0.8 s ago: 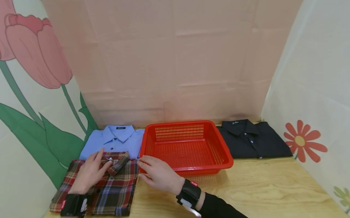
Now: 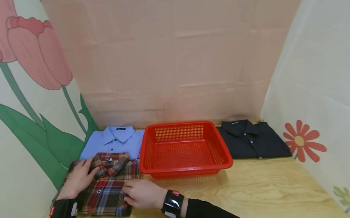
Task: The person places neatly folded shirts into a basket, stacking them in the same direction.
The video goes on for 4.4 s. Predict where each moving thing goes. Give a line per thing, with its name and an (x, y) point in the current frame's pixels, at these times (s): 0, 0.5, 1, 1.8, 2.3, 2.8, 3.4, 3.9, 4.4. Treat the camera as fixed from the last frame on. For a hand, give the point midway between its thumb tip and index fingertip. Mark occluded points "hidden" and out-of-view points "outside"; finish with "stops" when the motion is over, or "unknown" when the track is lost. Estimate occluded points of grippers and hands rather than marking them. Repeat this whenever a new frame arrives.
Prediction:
red plaid folded shirt: (98, 185) (98, 185) (99, 185) (101, 184) (101, 184) (102, 180) (102, 166) (109, 156) (120, 152)
left hand: (104, 163) (94, 171) (88, 173) (90, 175) (90, 181) (88, 178) (87, 167) (95, 155) (106, 147)
right hand: (133, 195) (138, 193) (141, 187) (137, 181) (133, 184) (128, 174) (131, 164) (139, 152) (148, 144)

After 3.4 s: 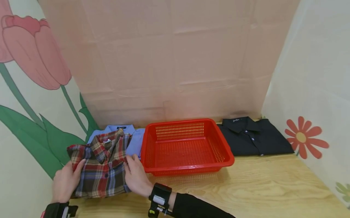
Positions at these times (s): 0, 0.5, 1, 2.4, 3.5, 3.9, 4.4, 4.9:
red plaid folded shirt: (102, 165) (109, 155) (121, 151) (153, 143) (176, 140) (184, 142) (186, 146) (186, 148)
left hand: (88, 166) (96, 154) (106, 146) (138, 137) (164, 136) (172, 141) (173, 147) (170, 151)
right hand: (132, 163) (140, 151) (149, 143) (184, 138) (204, 135) (213, 138) (213, 145) (216, 145)

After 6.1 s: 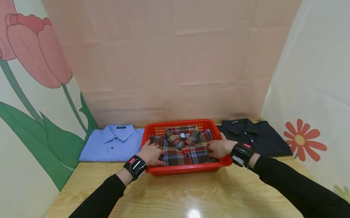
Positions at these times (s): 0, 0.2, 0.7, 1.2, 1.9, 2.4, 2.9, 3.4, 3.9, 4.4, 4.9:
left hand: (174, 159) (174, 159) (174, 157) (174, 151) (168, 145) (161, 145) (155, 144) (148, 143) (137, 146) (127, 153) (127, 156)
right hand: (218, 155) (217, 154) (218, 156) (211, 147) (200, 142) (189, 147) (172, 153) (156, 157) (142, 166) (135, 179) (136, 180)

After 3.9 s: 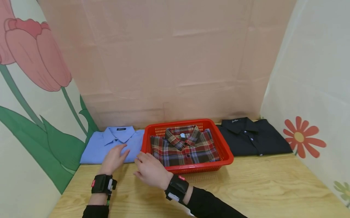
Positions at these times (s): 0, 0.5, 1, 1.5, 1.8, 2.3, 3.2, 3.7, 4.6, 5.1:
light blue folded shirt: (113, 145) (113, 145) (113, 145) (112, 147) (111, 153) (112, 154) (113, 158) (114, 161) stops
left hand: (137, 147) (128, 154) (128, 157) (125, 160) (123, 164) (110, 158) (99, 161) (98, 162) (103, 160) (101, 156)
right hand: (144, 167) (136, 180) (138, 181) (138, 174) (138, 175) (140, 172) (144, 169) (146, 165) (140, 166) (136, 161)

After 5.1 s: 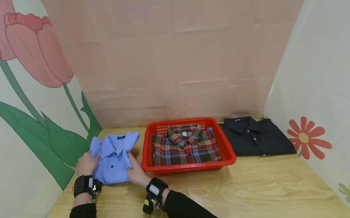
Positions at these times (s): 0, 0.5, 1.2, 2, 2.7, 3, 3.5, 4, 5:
light blue folded shirt: (113, 160) (111, 156) (115, 147) (131, 144) (140, 140) (148, 140) (162, 141) (173, 139) (186, 142)
left hand: (103, 153) (103, 149) (106, 145) (120, 140) (128, 137) (136, 137) (152, 138) (162, 136) (175, 142)
right hand: (137, 160) (130, 156) (139, 143) (156, 141) (170, 134) (180, 134) (193, 135) (203, 133) (216, 137)

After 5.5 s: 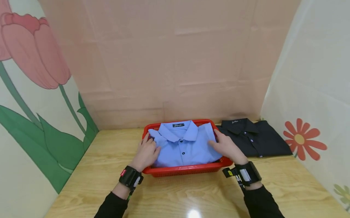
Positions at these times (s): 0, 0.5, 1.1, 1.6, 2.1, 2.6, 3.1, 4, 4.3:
left hand: (167, 148) (164, 141) (168, 147) (169, 148) (170, 150) (181, 151) (200, 155) (228, 155) (236, 155)
right hand: (219, 137) (218, 140) (219, 145) (217, 145) (215, 145) (217, 144) (219, 144) (237, 138) (249, 138)

